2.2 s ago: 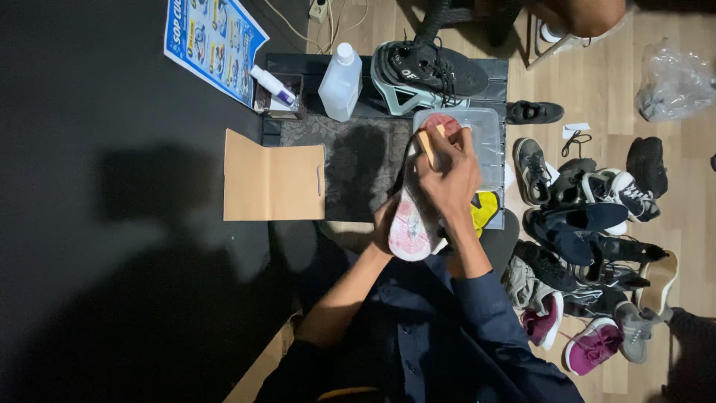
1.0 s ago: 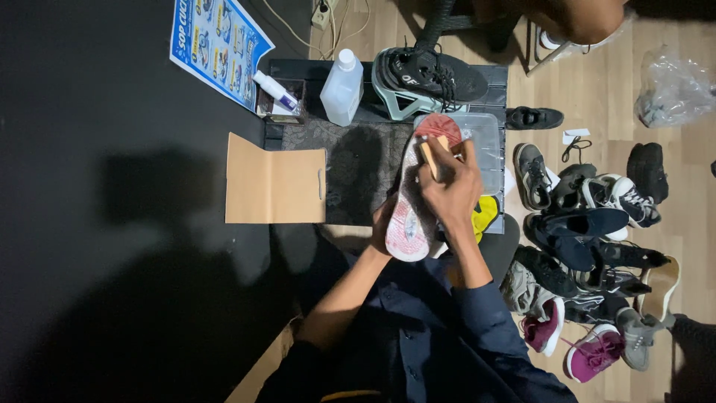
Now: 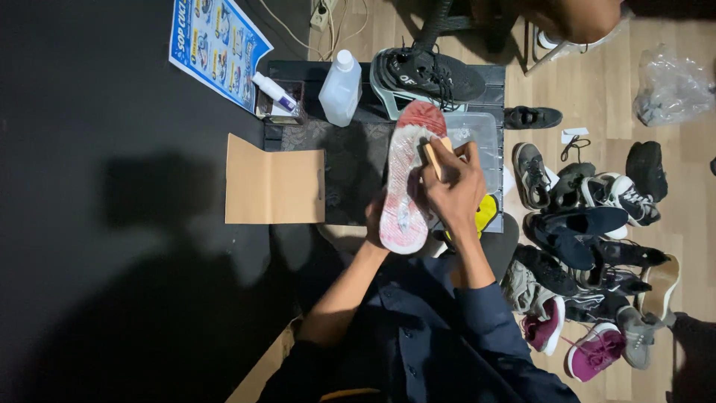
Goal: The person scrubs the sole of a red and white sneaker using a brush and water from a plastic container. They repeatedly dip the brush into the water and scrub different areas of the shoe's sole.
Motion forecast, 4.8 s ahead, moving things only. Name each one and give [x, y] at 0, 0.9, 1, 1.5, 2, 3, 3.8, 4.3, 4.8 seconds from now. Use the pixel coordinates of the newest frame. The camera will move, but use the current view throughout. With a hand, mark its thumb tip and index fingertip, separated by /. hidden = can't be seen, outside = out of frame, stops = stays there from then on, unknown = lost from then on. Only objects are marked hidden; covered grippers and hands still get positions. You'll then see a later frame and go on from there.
red and white soled sneaker: [411, 177] [400, 170] [402, 172] [413, 176] [401, 167] [398, 164] [414, 185] [394, 166] [410, 191]
wooden scrub brush: [437, 157] [424, 169] [430, 161] [410, 157] [421, 172] [414, 174] [412, 158] [411, 176] [427, 146]
left hand: [379, 186]/[398, 178] [374, 183]/[398, 173] [375, 188]/[398, 178] [386, 189]/[405, 180] [375, 181]/[395, 173] [373, 178]/[390, 172] [389, 196]/[407, 192] [366, 184]/[384, 174] [385, 197]/[404, 192]
right hand: [430, 167]/[435, 138] [416, 180]/[420, 151] [422, 173]/[427, 143] [404, 170]/[405, 137] [415, 184]/[417, 155] [409, 187]/[410, 159] [403, 173]/[409, 135] [407, 189]/[408, 154] [421, 160]/[426, 123]

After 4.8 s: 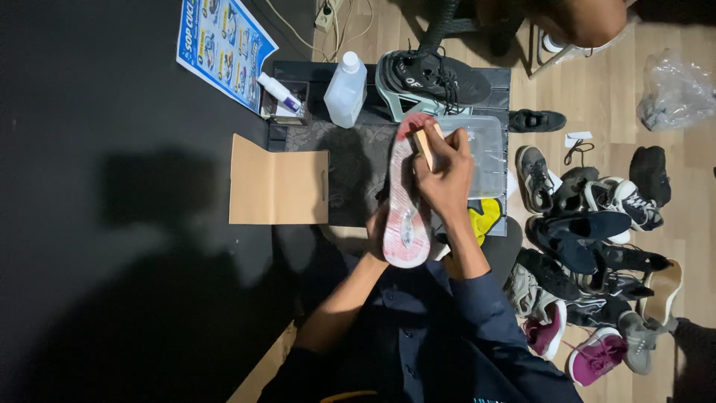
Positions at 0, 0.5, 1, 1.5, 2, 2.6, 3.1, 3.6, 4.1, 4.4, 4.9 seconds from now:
red and white soled sneaker: [411, 190] [409, 178] [396, 170] [414, 192] [385, 165] [413, 189] [389, 168] [409, 192] [406, 177] [394, 167] [416, 193]
wooden scrub brush: [428, 146] [399, 156] [412, 171] [425, 146] [409, 170] [426, 143] [401, 177] [435, 145] [397, 171] [411, 172] [430, 144]
left hand: [386, 196]/[405, 191] [382, 190]/[404, 181] [367, 190]/[386, 177] [391, 203]/[408, 195] [360, 181]/[380, 166] [390, 201]/[412, 194] [383, 192]/[384, 178] [381, 196]/[403, 188] [380, 190]/[397, 179] [367, 181]/[387, 173] [383, 193]/[404, 184]
right hand: [422, 159]/[428, 122] [395, 174]/[396, 139] [408, 184]/[410, 151] [417, 158]/[422, 126] [403, 182]/[406, 154] [417, 156]/[421, 122] [395, 191]/[396, 159] [429, 157]/[434, 124] [393, 188]/[391, 155] [407, 185]/[407, 155] [425, 155]/[427, 121]

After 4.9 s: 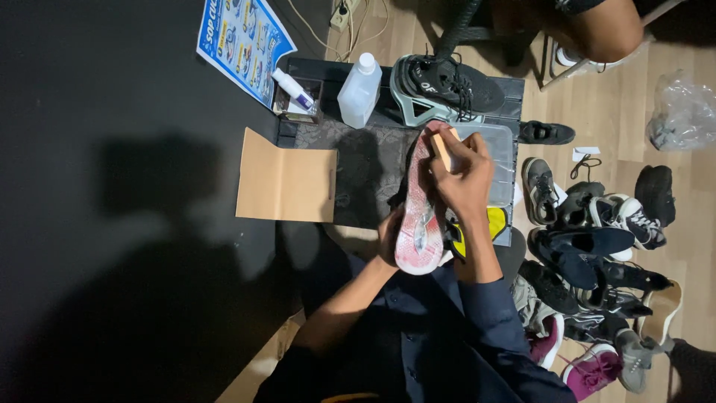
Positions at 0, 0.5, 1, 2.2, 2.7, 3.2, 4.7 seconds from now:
red and white soled sneaker: [425, 198] [409, 173] [412, 189] [411, 184] [422, 200] [402, 168] [405, 184]
wooden scrub brush: [445, 150] [412, 177] [444, 163] [438, 166] [432, 161] [424, 174] [443, 151]
left hand: [393, 196]/[414, 189] [383, 186]/[403, 175] [385, 192]/[407, 186] [387, 196]/[410, 185] [401, 203]/[424, 199] [379, 180]/[397, 183] [377, 187]/[398, 180]
right hand: [439, 161]/[444, 127] [408, 192]/[410, 161] [436, 173]/[443, 145] [431, 176]/[439, 149] [424, 167]/[430, 140] [418, 185]/[421, 155] [435, 161]/[441, 130]

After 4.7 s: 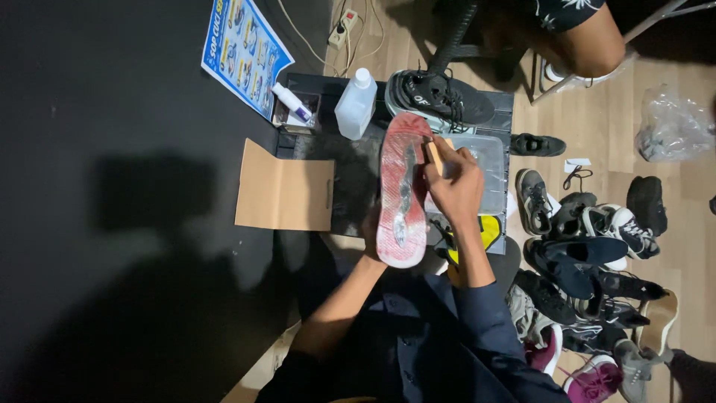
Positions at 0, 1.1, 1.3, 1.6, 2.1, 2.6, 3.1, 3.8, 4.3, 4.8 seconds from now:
red and white soled sneaker: [404, 190] [412, 197] [418, 210] [421, 220] [411, 194] [420, 216] [415, 208] [425, 220] [417, 192] [412, 197]
wooden scrub brush: [440, 157] [441, 180] [457, 159] [444, 153] [442, 171] [453, 151] [424, 173] [467, 150] [405, 180] [450, 161]
left hand: [377, 194]/[397, 186] [381, 202]/[401, 195] [380, 203]/[400, 196] [377, 206]/[398, 199] [350, 218]/[370, 212] [346, 223]/[366, 217] [347, 227]/[368, 222] [398, 212]/[419, 207] [392, 198]/[413, 191] [388, 196]/[408, 189]
right hand: [432, 166]/[438, 136] [434, 189]/[438, 161] [453, 168]/[459, 143] [438, 165]/[444, 136] [436, 181]/[440, 155] [450, 161]/[454, 132] [419, 185]/[420, 158] [458, 148]/[474, 129] [402, 192]/[407, 153] [446, 171]/[459, 140]

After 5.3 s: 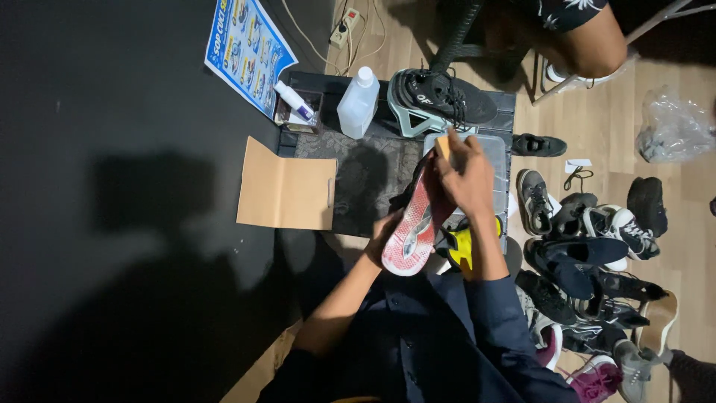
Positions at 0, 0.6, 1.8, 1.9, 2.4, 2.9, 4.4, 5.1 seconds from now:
red and white soled sneaker: [420, 213] [409, 180] [417, 189] [421, 204] [418, 189] [415, 193] [388, 162] [395, 169]
wooden scrub brush: [444, 149] [439, 171] [461, 153] [468, 149] [420, 159] [455, 155] [468, 171] [461, 179]
left hand: [391, 197]/[411, 190] [380, 191]/[402, 183] [388, 189]/[414, 185] [388, 190]/[412, 185] [393, 193]/[411, 187] [392, 201]/[417, 199] [352, 175]/[389, 163] [355, 184]/[398, 170]
right hand: [441, 162]/[453, 130] [432, 178]/[443, 149] [455, 162]/[470, 135] [462, 158]/[474, 130] [417, 169]/[424, 138] [449, 164]/[460, 139] [458, 180]/[484, 162] [459, 170]/[472, 171]

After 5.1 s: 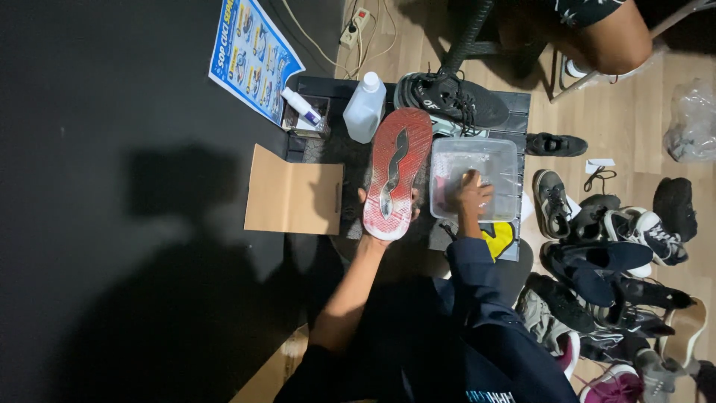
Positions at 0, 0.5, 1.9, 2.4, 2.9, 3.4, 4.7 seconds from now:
red and white soled sneaker: [397, 174] [388, 164] [413, 160] [425, 189] [420, 194] [416, 178] [418, 188]
wooden scrub brush: [470, 180] [466, 178] [490, 137] [465, 128] [432, 136] [452, 142] [462, 133]
left hand: [357, 190]/[400, 175] [355, 178]/[391, 162] [378, 178]/[408, 167] [395, 191]/[425, 190] [399, 197]/[423, 183] [391, 189]/[417, 181] [388, 190]/[414, 178]
right hand: [467, 171]/[481, 171] [461, 179]/[465, 171] [488, 145]/[503, 116] [457, 125]/[467, 112] [423, 145]/[437, 117] [449, 153]/[461, 127] [457, 143]/[468, 118]

